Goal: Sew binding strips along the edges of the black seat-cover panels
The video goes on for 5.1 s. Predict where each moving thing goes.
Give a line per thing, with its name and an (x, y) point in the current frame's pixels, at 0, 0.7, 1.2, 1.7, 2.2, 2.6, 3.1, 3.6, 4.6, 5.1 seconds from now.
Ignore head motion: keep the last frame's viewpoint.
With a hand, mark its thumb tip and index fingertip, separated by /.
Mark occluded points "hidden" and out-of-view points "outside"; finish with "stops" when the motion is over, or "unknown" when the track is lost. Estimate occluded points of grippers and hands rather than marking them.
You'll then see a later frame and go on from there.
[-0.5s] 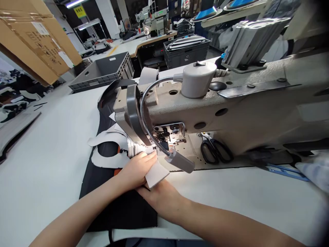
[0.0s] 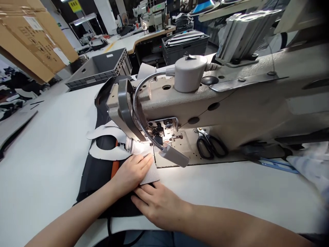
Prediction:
black seat-cover panel with orange stripe: (108, 161) (109, 152) (108, 150) (109, 149) (111, 144) (111, 138) (108, 134) (106, 134) (110, 134) (102, 139)
wide gray fabric strip: (149, 168) (148, 154) (147, 155) (147, 155) (147, 151) (146, 146) (141, 136) (140, 129) (140, 128) (135, 132)
left hand: (144, 166)/(152, 160) (146, 158)/(151, 160) (145, 164)/(152, 161) (143, 162)/(151, 162) (148, 161)/(152, 157) (148, 152)/(151, 152) (147, 146)/(148, 147) (147, 146)/(148, 147) (130, 134)/(133, 132) (118, 138)/(115, 138)
right hand: (140, 205)/(132, 197) (148, 183)/(142, 174) (128, 201)/(124, 190) (129, 203)/(124, 187) (122, 220)/(120, 188) (117, 212)/(118, 179) (121, 198)/(118, 180) (120, 198)/(117, 181) (124, 207)/(120, 202) (126, 199)/(120, 198)

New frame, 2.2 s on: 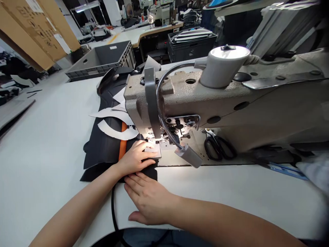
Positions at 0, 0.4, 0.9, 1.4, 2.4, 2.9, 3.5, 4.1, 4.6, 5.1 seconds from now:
black seat-cover panel with orange stripe: (116, 139) (116, 133) (113, 129) (110, 129) (114, 129) (105, 134) (19, 196) (40, 188) (50, 191) (70, 182)
wide gray fabric strip: (153, 149) (151, 144) (146, 132) (146, 125) (146, 125) (140, 128) hidden hidden hidden hidden
left hand: (153, 159)/(158, 155) (153, 150)/(156, 150) (153, 143)/(154, 144) (153, 143)/(153, 145) (135, 130)/(138, 128) (122, 134)/(119, 133) (86, 181)/(84, 169) (113, 169)/(116, 172) (126, 156)/(134, 154) (143, 151)/(151, 142)
right hand: (126, 218)/(124, 185) (121, 210)/(121, 176) (125, 195)/(122, 176) (124, 196)/(121, 178) (128, 204)/(123, 199) (131, 197)/(124, 195) (133, 192)/(124, 192) (121, 177)/(114, 163) (141, 167)/(130, 162) (154, 174)/(145, 165)

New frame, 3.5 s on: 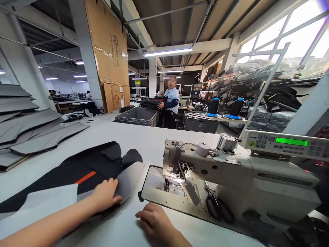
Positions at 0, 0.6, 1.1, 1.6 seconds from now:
black seat-cover panel with orange stripe: (82, 182) (95, 181) (87, 191) (108, 187)
left hand: (115, 192)/(114, 183) (138, 189)/(137, 194) (145, 185)/(150, 186) (158, 186)/(165, 182)
right hand: (142, 222)/(135, 217) (135, 204)/(135, 188) (151, 203)/(145, 193) (164, 209)/(158, 199)

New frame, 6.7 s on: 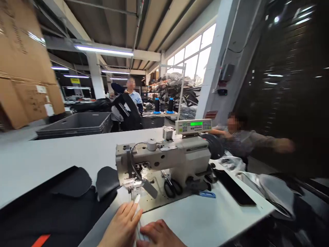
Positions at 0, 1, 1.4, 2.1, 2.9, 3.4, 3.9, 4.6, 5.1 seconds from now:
black seat-cover panel with orange stripe: (51, 220) (40, 245) outside outside outside outside outside outside (57, 243)
white binding strip with blue lines: (138, 223) outside outside outside outside outside outside outside outside
left hand: (128, 229)/(139, 210) (121, 221)/(129, 205) (127, 223)/(129, 212) (126, 224)/(128, 216) outside outside/(131, 229) (131, 238)/(135, 218) (131, 211)/(131, 209) (127, 211)/(124, 211)

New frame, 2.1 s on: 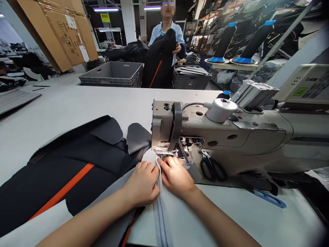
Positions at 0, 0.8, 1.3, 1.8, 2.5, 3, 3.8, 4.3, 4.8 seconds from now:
black seat-cover panel with orange stripe: (82, 178) (77, 190) (83, 208) (84, 198) (95, 182) (95, 179) (94, 173) (88, 178) (61, 212)
white binding strip with blue lines: (161, 209) (167, 215) (165, 215) (165, 217) (170, 212) (170, 212) (156, 197) (160, 186) (164, 172)
left hand: (154, 185)/(156, 177) outside/(149, 204) (154, 221)/(159, 192) (159, 205)/(164, 184) (161, 177)/(160, 172) (156, 175)/(153, 173) (155, 166)/(151, 163) (117, 187)/(121, 180) (45, 195)/(52, 199)
right hand: (163, 171)/(157, 160) (165, 181)/(155, 168) (165, 180)/(155, 169) (164, 175)/(157, 166) (165, 170)/(161, 164) (163, 174)/(156, 167) (151, 232)/(153, 224) unknown

